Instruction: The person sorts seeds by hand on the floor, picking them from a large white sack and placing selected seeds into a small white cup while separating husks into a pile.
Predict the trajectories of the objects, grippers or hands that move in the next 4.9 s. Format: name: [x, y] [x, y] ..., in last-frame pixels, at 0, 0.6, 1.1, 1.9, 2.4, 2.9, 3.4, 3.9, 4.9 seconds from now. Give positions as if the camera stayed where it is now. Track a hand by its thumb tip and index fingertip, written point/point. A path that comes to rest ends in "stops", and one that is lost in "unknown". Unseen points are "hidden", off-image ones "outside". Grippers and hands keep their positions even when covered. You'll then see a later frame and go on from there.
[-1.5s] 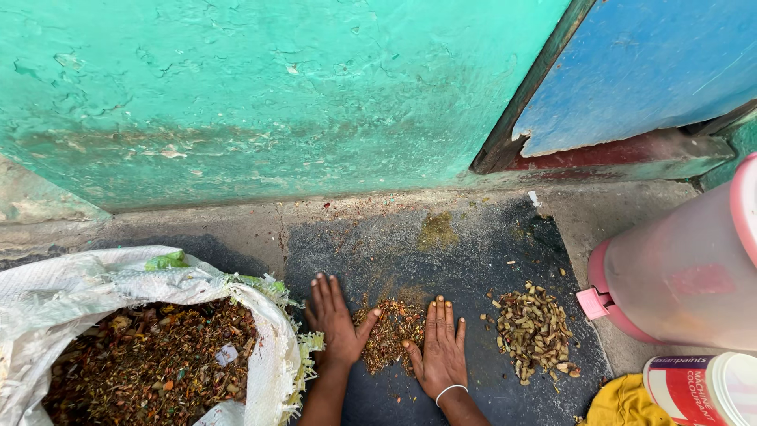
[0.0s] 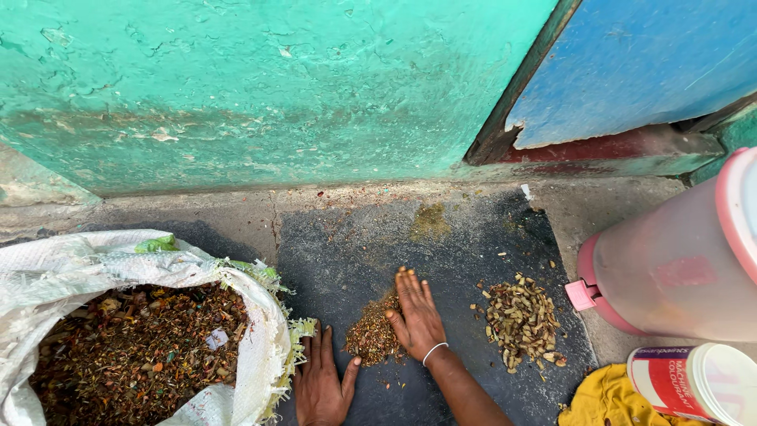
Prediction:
pile of small reddish-brown seeds: [376, 333] [377, 325] [379, 323] [387, 320] [389, 319] [377, 307] [343, 338] [343, 338] [390, 316]
left hand: [355, 355]/[322, 329] [346, 361]/[318, 337] [338, 362]/[314, 339] [345, 365]/[312, 343] [353, 364]/[312, 339] [351, 359]/[313, 338] [347, 358]/[313, 340] [355, 358]/[319, 336] [347, 362]/[314, 340]
right hand: [387, 308]/[402, 270] [401, 364]/[436, 334] [344, 392]/[333, 359] [345, 398]/[336, 362] [333, 361]/[336, 313] [379, 312]/[390, 309] [360, 294]/[372, 294] [85, 362]/[86, 345] [399, 336]/[434, 305]

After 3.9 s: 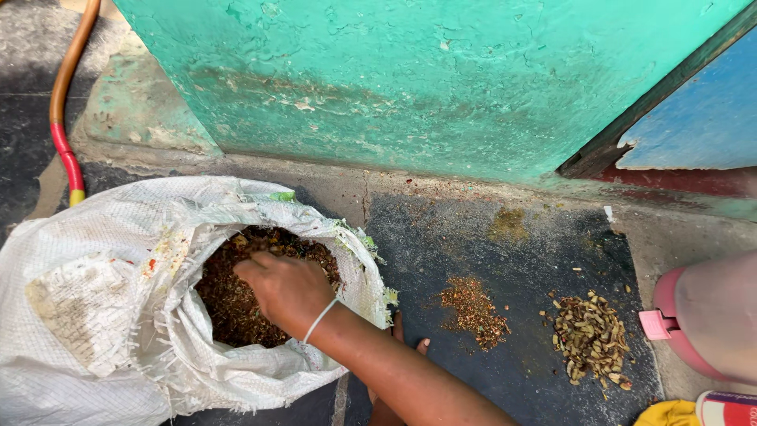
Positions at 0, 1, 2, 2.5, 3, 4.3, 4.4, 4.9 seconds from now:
pile of small reddish-brown seeds: [473, 311] [470, 311] [462, 315] [470, 318] [477, 308] [465, 309] [465, 310] [489, 307]
left hand: [428, 343]/[394, 315] [420, 345]/[391, 318] [411, 340]/[393, 317] [413, 341]/[393, 318] [412, 342]/[391, 318] [417, 339]/[393, 317] [416, 339]/[393, 317] [423, 344]/[398, 320]
right hand: [243, 281]/[241, 268] [471, 333]/[511, 312] [414, 367]/[410, 329] [403, 332]/[424, 289] [427, 347]/[453, 311] [462, 295]/[471, 302] [466, 295]/[474, 304] [437, 254]/[439, 276]

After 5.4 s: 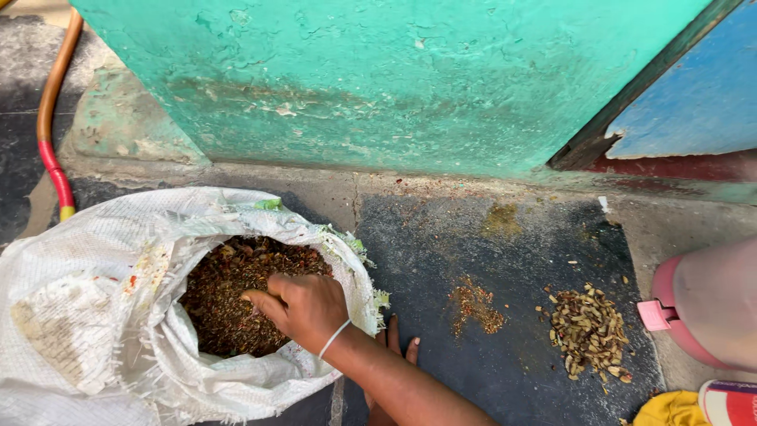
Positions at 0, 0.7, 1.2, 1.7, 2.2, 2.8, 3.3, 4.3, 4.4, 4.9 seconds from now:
pile of small reddish-brown seeds: [475, 305] [475, 305] [460, 299] [462, 305] [456, 315] [461, 312] [461, 312] [456, 310] [458, 314] [450, 323]
left hand: [415, 342]/[389, 316] [408, 344]/[383, 322] [407, 344]/[383, 323] [407, 344]/[383, 322] [408, 344]/[383, 322] [418, 352]/[397, 328] [406, 342]/[380, 320] stops
right hand: [252, 299]/[279, 306] [452, 346]/[505, 321] [439, 303]/[465, 275] [460, 332]/[450, 304] [467, 326]/[455, 321] [321, 291]/[308, 280] [442, 335]/[474, 311] [451, 336]/[444, 312] [453, 339]/[445, 320] [458, 321]/[450, 314]

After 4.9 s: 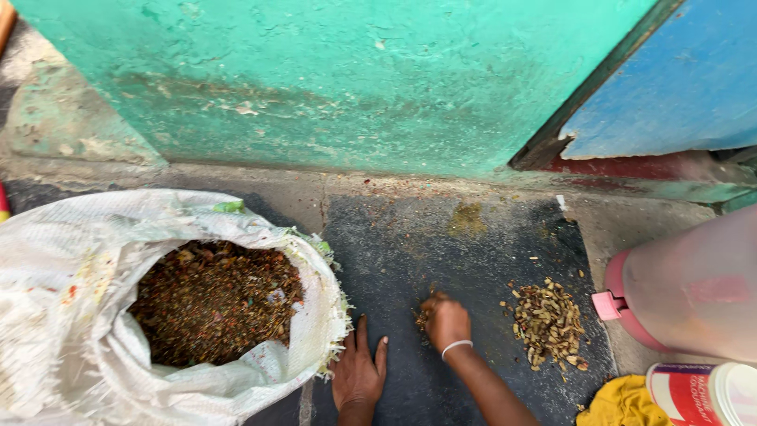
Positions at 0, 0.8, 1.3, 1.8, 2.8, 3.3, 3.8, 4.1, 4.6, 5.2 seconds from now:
right hand: [432, 314]/[424, 307] [373, 287]/[368, 281] [401, 325]/[442, 303] [397, 308]/[406, 278] [425, 319]/[416, 312] [269, 292]/[251, 282] [399, 401]/[398, 351] [391, 368]/[393, 317] [408, 331]/[425, 294] [445, 337]/[432, 325]

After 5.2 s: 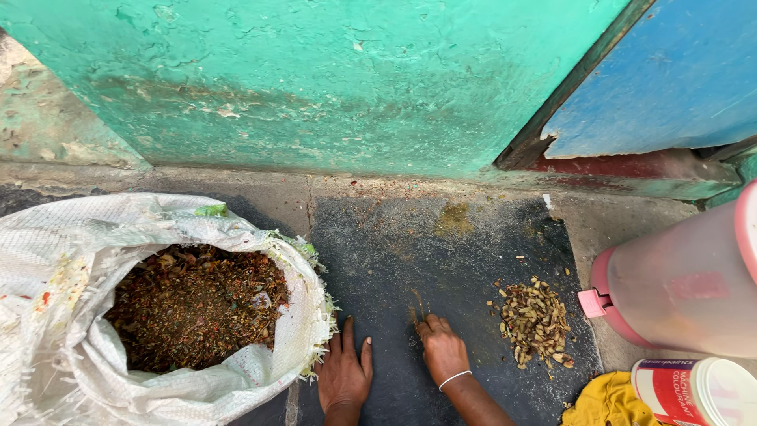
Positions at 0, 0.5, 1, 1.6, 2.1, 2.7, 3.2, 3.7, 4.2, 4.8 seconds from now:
white paint cup with red label: [697, 392] [697, 392] [697, 392] [697, 392] [697, 392] [697, 392] [697, 392] [687, 365] [709, 411] [605, 348]
pile of small reddish-brown seeds: [415, 317] [420, 322] [428, 329] hidden hidden [410, 334] [418, 335] stops
left hand: [367, 339]/[347, 321] [368, 337]/[347, 317] [365, 339]/[347, 321] [366, 339]/[344, 319] [366, 341]/[345, 322] [366, 339]/[344, 320] [371, 345]/[346, 318] [357, 346]/[335, 325] [362, 342]/[342, 316] [372, 360]/[345, 325]
right hand: [434, 337]/[422, 325] [410, 308]/[400, 305] [368, 304]/[366, 286] [386, 319]/[423, 295] [415, 346]/[406, 319] [417, 343]/[412, 338] [305, 303]/[302, 273] [683, 378]/[689, 359] outside [658, 377]/[643, 375]

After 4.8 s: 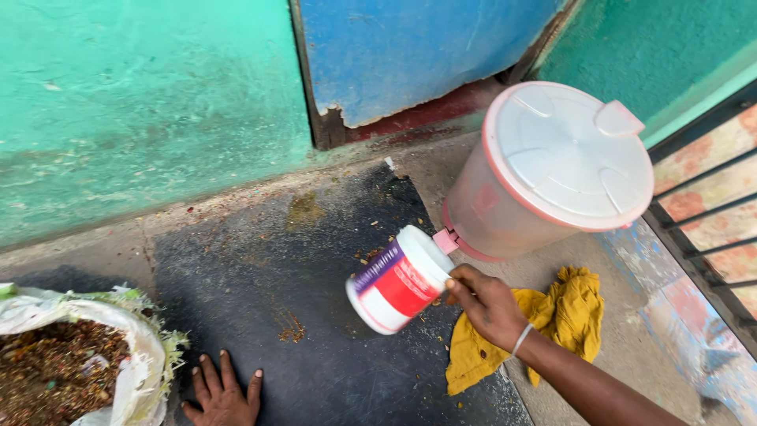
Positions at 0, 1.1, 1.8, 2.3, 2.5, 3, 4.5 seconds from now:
white paint cup with red label: [400, 280] [306, 225] [306, 225] [342, 243] [343, 250] [247, 245] [254, 255]
pile of pale husks: [390, 277] [390, 277] [390, 277] [390, 277] [390, 277] [388, 266] [362, 275]
handful of husks: hidden hidden [405, 262] [345, 248] [335, 265] [257, 266] [264, 274]
left hand: [259, 370]/[220, 350] [275, 384]/[232, 363] [304, 277]/[278, 262] [326, 265]/[302, 236] [322, 270]/[300, 240] [240, 271]/[205, 271] [307, 372]/[258, 318]
right hand: [449, 287]/[446, 288] [369, 240]/[363, 212] [400, 266]/[392, 257] [338, 255]/[328, 244] [343, 243]/[335, 236] [404, 270]/[425, 248] [374, 319]/[390, 261]

